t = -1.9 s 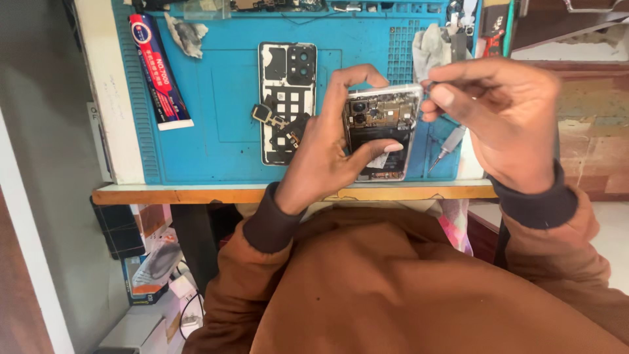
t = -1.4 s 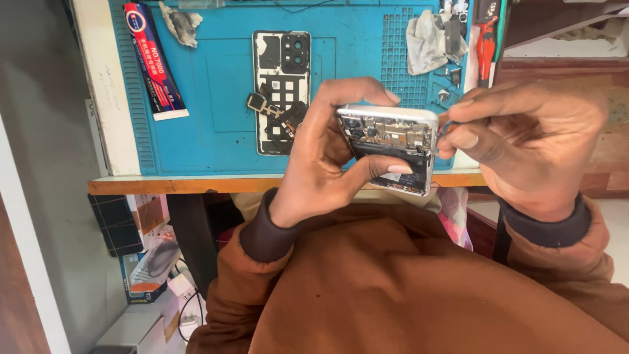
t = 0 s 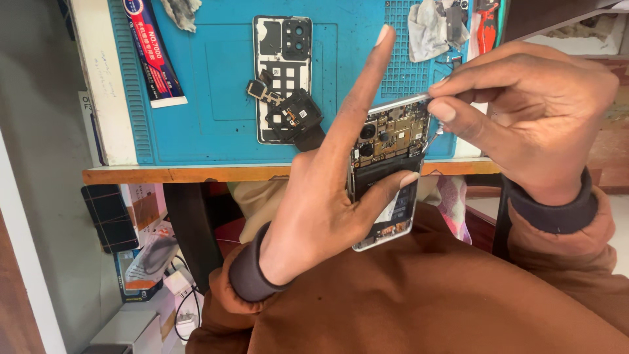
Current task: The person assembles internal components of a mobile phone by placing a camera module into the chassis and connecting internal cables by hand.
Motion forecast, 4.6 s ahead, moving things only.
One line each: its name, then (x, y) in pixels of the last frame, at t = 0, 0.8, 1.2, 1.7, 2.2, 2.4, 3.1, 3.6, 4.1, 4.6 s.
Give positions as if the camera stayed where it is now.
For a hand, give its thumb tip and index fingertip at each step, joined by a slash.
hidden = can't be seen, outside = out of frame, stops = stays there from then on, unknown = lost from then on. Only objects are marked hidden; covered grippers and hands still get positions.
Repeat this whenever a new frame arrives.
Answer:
opened phone chassis with exposed motherboard and battery: (386, 172) (383, 178) (369, 167) (377, 164) (374, 163) (377, 161) (391, 172) (385, 168) (377, 159) (377, 161)
small camera module: (429, 97) (420, 104) (449, 106) (435, 137) (431, 134) (427, 129) (423, 137) (428, 144) (434, 145) (434, 153)
left hand: (402, 181)/(370, 59) (403, 177)/(354, 46) (395, 152)/(407, 106) (427, 154)/(429, 126) (419, 147)/(426, 124) (417, 139)/(422, 120) (407, 140)/(418, 144) (409, 150)/(420, 141) (420, 153)/(421, 138) (418, 160)/(415, 145)
right hand: (438, 100)/(451, 79) (433, 99)/(443, 83) (470, 108)/(453, 103) (457, 123)/(443, 130) (450, 135)/(442, 132) (442, 132)/(453, 117) (427, 143)/(450, 123) (424, 144)/(452, 128) (434, 149)/(458, 127) (435, 157)/(459, 130)

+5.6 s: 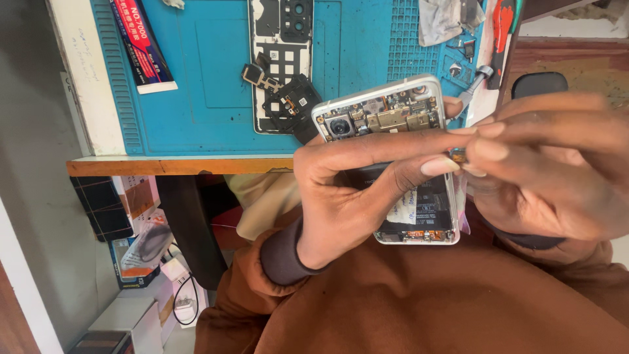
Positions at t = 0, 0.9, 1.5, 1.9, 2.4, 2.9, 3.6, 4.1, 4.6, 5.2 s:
opened phone chassis with exposed motherboard and battery: (397, 164) (400, 145) (400, 140) (403, 157) (398, 158) (387, 160) (382, 62) (369, 63) (363, 62) (363, 62)
small camera module: (458, 154) (447, 100) (436, 91) hidden hidden hidden hidden hidden hidden hidden
left hand: (434, 160)/(445, 147) (435, 128)/(292, 72) (428, 121)/(342, 69) (448, 129)/(357, 71) (445, 132)/(357, 67) (428, 130)/(358, 39) outside (203, 0)/outside (355, 123)/(355, 96) (370, 145)/(367, 100)
right hand: (469, 153)/(488, 134) (467, 108)/(518, 80) (449, 98)/(464, 76) (450, 98)/(444, 67) (434, 87)/(425, 80) (455, 99)/(418, 76) (392, 113)/(400, 108) (380, 104)/(407, 118) (421, 47)/(421, 17) (419, 36)/(416, 11)

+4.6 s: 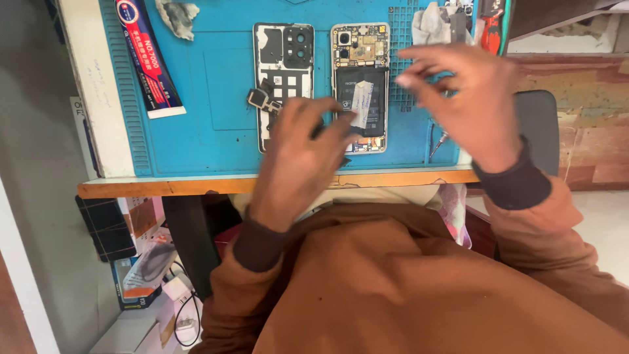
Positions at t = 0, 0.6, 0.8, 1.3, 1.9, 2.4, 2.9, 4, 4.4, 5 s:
opened phone chassis with exposed motherboard and battery: (360, 88) (360, 88) (360, 88) (374, 87) (411, 86) (411, 136) (398, 143) (391, 154) (392, 159) (384, 156)
left hand: (353, 140)/(353, 117) (368, 160)/(363, 120) (362, 159)/(362, 120) (373, 159)/(357, 64) (377, 138)/(328, 36) (400, 158)/(379, 98) (400, 146)/(399, 90) (410, 126)/(410, 125) (407, 129)/(411, 122) (417, 160)/(402, 117)
right hand: (408, 74)/(407, 49) (407, 65)/(402, 45) (412, 36)/(396, 10) (404, 69)/(400, 18) (449, 82)/outside (506, 98)/(477, 31) (461, 110)/(456, 38) (446, 121)/(447, 44) (444, 126)/(440, 46) (445, 128)/(425, 57)

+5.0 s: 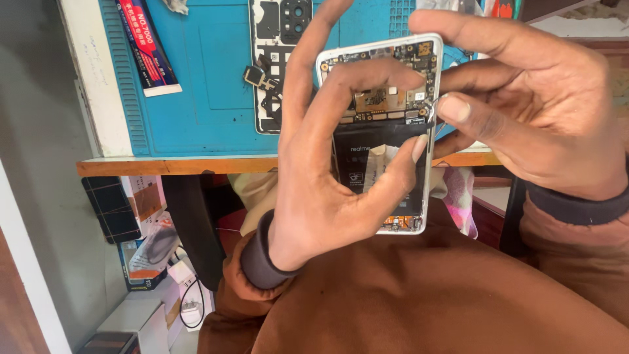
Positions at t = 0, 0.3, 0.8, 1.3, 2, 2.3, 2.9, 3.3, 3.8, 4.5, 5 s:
opened phone chassis with exposed motherboard and battery: (381, 136) (376, 133) (375, 133) (378, 132) (376, 136) (376, 136) (380, 134) (372, 129) (374, 131) (365, 131) (368, 141)
left hand: (416, 139)/(398, 90) (420, 124)/(393, 88) (387, 120)/(386, 91) (369, 146)/(438, 80) (385, 132)/(396, 109) (384, 129)/(413, 103) (393, 116)/(388, 92) (394, 112)/(382, 85) (392, 116)/(390, 89) (376, 112)/(397, 101) (361, 132)/(387, 127)
right hand: (450, 103)/(429, 22) (444, 100)/(428, 23) (444, 106)/(429, 19) (436, 106)/(423, 26) (438, 102)/(413, 33) (432, 100)/(412, 36) (431, 91)/(423, 41) (421, 86)/(421, 57) (418, 93)/(422, 78) (420, 96)/(421, 68) (420, 106)/(416, 73)

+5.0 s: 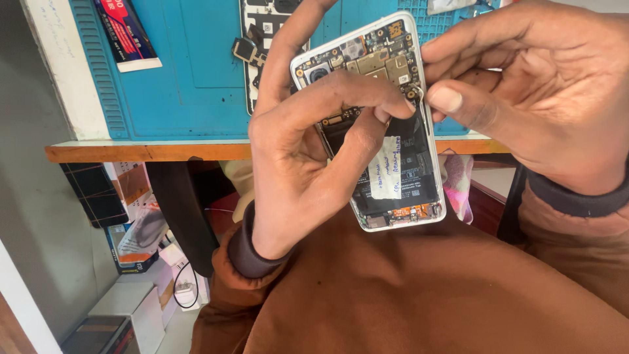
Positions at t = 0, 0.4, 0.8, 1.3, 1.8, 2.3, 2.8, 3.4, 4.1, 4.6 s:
opened phone chassis with exposed motherboard and battery: (376, 126) (376, 128) (376, 127) (379, 125) (386, 127) (383, 122) (379, 120) (379, 120) (381, 110) (377, 110)
left hand: (369, 115)/(400, 111) (372, 127)/(403, 116) (383, 127)/(405, 116) (392, 133)/(412, 122) (399, 115)/(421, 86) (407, 111)/(406, 89) (390, 107)/(394, 91) (366, 117)/(396, 93) (389, 96)/(403, 83) (381, 97)/(380, 92)
right hand: (439, 86)/(437, 45) (431, 99)/(425, 44) (426, 91)/(421, 40) (430, 100)/(424, 49) (429, 100)/(432, 51) (427, 96)/(429, 31) (429, 93)/(420, 21) (423, 97)/(415, 24) (433, 94)/(430, 19) (425, 99)/(421, 24)

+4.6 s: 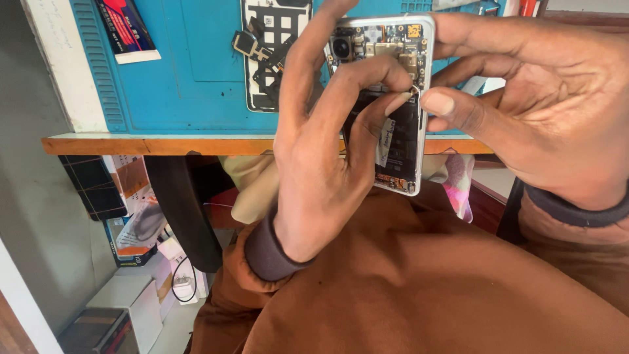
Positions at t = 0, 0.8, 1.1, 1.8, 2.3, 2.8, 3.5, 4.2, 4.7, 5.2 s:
opened phone chassis with exposed motherboard and battery: (381, 108) (379, 108) (381, 108) (378, 107) (384, 113) (396, 116) (398, 121) (401, 119) (375, 131) (370, 129)
left hand: (386, 95)/(385, 89) (383, 94)/(392, 91) (391, 93)/(393, 90) (369, 85)/(377, 86) (391, 107)/(398, 104) (431, 116)/(408, 108) (396, 127)/(413, 115) (416, 107)/(417, 88) (393, 96)/(391, 89) (377, 87)/(378, 92)
right hand: (430, 97)/(428, 22) (432, 93)/(430, 18) (432, 89)/(428, 18) (425, 96)/(424, 28) (441, 120)/(450, 50) (445, 142)/(465, 77) (449, 157)/(474, 79) (459, 124)/(469, 57) (439, 102)/(426, 62) (433, 104)/(435, 78)

